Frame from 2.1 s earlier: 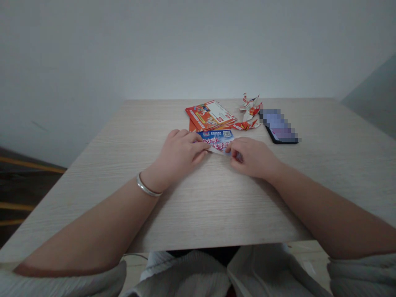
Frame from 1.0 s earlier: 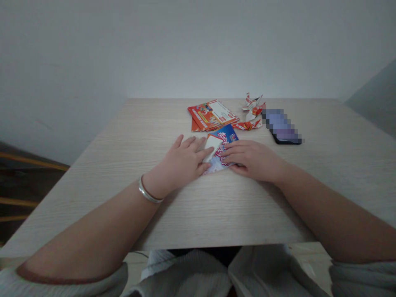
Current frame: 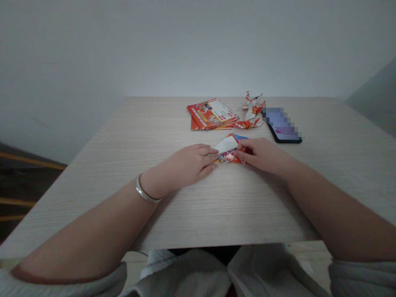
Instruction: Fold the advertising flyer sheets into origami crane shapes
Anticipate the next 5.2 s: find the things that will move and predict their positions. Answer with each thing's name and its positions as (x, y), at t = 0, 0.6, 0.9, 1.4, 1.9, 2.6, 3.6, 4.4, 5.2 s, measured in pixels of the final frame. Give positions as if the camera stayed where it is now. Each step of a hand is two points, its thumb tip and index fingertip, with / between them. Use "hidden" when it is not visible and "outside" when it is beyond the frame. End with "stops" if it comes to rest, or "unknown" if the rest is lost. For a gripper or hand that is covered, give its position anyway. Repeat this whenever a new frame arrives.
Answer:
blue and orange folded flyer sheet: (230, 149) (237, 155) (237, 154) (235, 155) (232, 157) (233, 156) (230, 155) (230, 155) (226, 154)
left hand: (216, 167)/(219, 160) (218, 169)/(224, 165) (216, 174)/(222, 166) (219, 185)/(228, 165) (218, 184)/(226, 164) (217, 187)/(225, 162) (219, 182)/(223, 160) (217, 179)/(219, 160) (213, 173)/(216, 162)
right hand: (234, 154)/(239, 159) (237, 156)/(246, 161) (237, 155)/(246, 160) (233, 155)/(242, 157) (230, 157)/(237, 160) (235, 154)/(241, 157) (232, 155)/(237, 158) (233, 154)/(238, 158) (226, 160)/(230, 161)

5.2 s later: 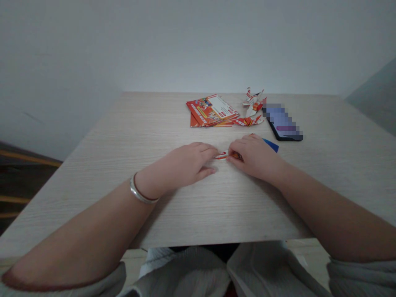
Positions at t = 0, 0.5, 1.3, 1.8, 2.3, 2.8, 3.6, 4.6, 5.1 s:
blue and orange folded flyer sheet: (228, 151) (229, 151) (234, 139) (233, 139) (227, 140) (226, 139) (216, 137) (219, 136) (220, 138)
left hand: (215, 170)/(217, 159) (215, 173)/(223, 161) (226, 188)/(225, 156) (229, 189)/(230, 154) (230, 191)/(229, 160) (229, 190)/(233, 157) (226, 185)/(221, 153) (224, 184)/(222, 155) (219, 177)/(220, 158)
right hand: (228, 157)/(232, 158) (231, 154)/(234, 155) (235, 143)/(238, 133) (242, 139)/(240, 134) (234, 139)/(233, 136) (234, 138)/(232, 137) (230, 152)/(222, 153) (237, 143)/(233, 144) (233, 148)/(231, 147)

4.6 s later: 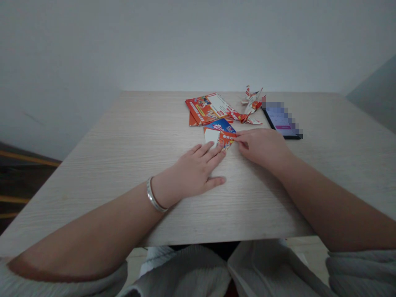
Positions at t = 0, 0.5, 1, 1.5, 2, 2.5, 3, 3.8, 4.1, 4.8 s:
blue and orange folded flyer sheet: (220, 135) (222, 137) (228, 138) (225, 139) (224, 139) (224, 140) (221, 143) (228, 138) (227, 136) (221, 145)
left hand: (226, 183)/(223, 155) (221, 177)/(222, 157) (215, 169)/(217, 157) (208, 165)/(201, 165) (201, 158)/(191, 162) (211, 157)/(210, 154) (217, 152)/(212, 155) (203, 144)/(202, 149) (200, 140)/(199, 145) (214, 153)/(211, 156)
right hand: (239, 142)/(234, 143) (235, 147)/(233, 146) (228, 158)/(222, 157) (227, 156)/(223, 157) (228, 155)/(224, 157) (224, 154)/(223, 154) (225, 149)/(224, 152) (249, 140)/(246, 143) (253, 135)/(250, 138) (226, 152)/(224, 155)

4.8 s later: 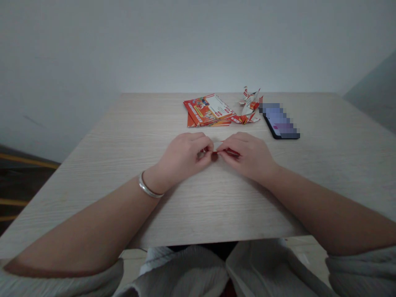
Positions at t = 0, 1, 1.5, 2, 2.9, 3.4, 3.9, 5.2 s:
blue and orange folded flyer sheet: (217, 145) (231, 141) (234, 138) (223, 144) (219, 147) (217, 146) (216, 152) (220, 150)
left hand: (210, 153)/(208, 156) (196, 147)/(197, 150) (194, 143)/(194, 145) (203, 146)/(208, 141) (216, 174)/(214, 133) (217, 176)/(210, 122) (207, 155)/(214, 123) unknown
right hand: (222, 152)/(221, 155) (242, 138)/(240, 140) (247, 134)/(247, 137) (238, 149)/(235, 151) (223, 157)/(222, 132) (223, 160)/(219, 126) (234, 153)/(230, 154) (238, 156)/(236, 158)

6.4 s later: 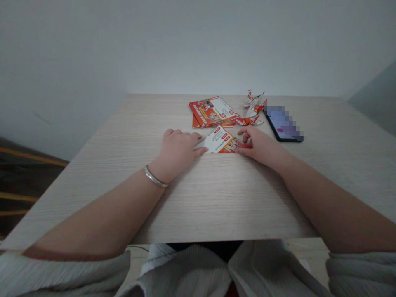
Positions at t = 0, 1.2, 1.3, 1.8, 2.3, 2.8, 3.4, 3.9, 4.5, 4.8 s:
left hand: (205, 149)/(199, 140) (201, 149)/(203, 147) (203, 148)/(205, 149) (208, 156)/(212, 154) (206, 152)/(211, 145) (209, 159)/(214, 154) (214, 169)/(221, 161) (213, 168)/(219, 154) (213, 169)/(217, 158) (212, 170)/(216, 156)
right hand: (235, 150)/(236, 137) (239, 146)/(231, 130) (240, 145)/(231, 135) (235, 161)/(224, 156) (233, 171)/(227, 164) (239, 161)/(238, 166) (235, 159)/(230, 163) (235, 151)/(246, 156) (234, 150)/(243, 154) (237, 148)/(243, 153)

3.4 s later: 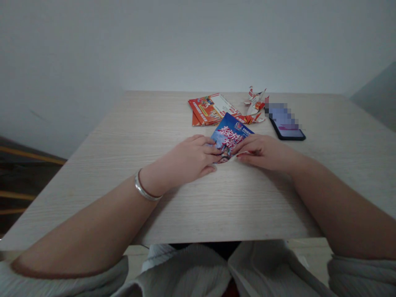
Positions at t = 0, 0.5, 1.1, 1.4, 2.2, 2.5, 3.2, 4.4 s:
left hand: (216, 169)/(223, 161) (215, 168)/(221, 153) (215, 170)/(219, 157) (214, 170)/(218, 156) (221, 180)/(227, 158) (221, 185)/(226, 159) (219, 181)/(221, 162) (220, 181)/(221, 161)
right hand: (238, 158)/(233, 162) (238, 150)/(249, 155) (237, 149)/(246, 153) (239, 146)/(246, 152) (241, 143)/(244, 142) (233, 153)/(236, 153) (233, 149)/(235, 152) (227, 149)/(232, 153)

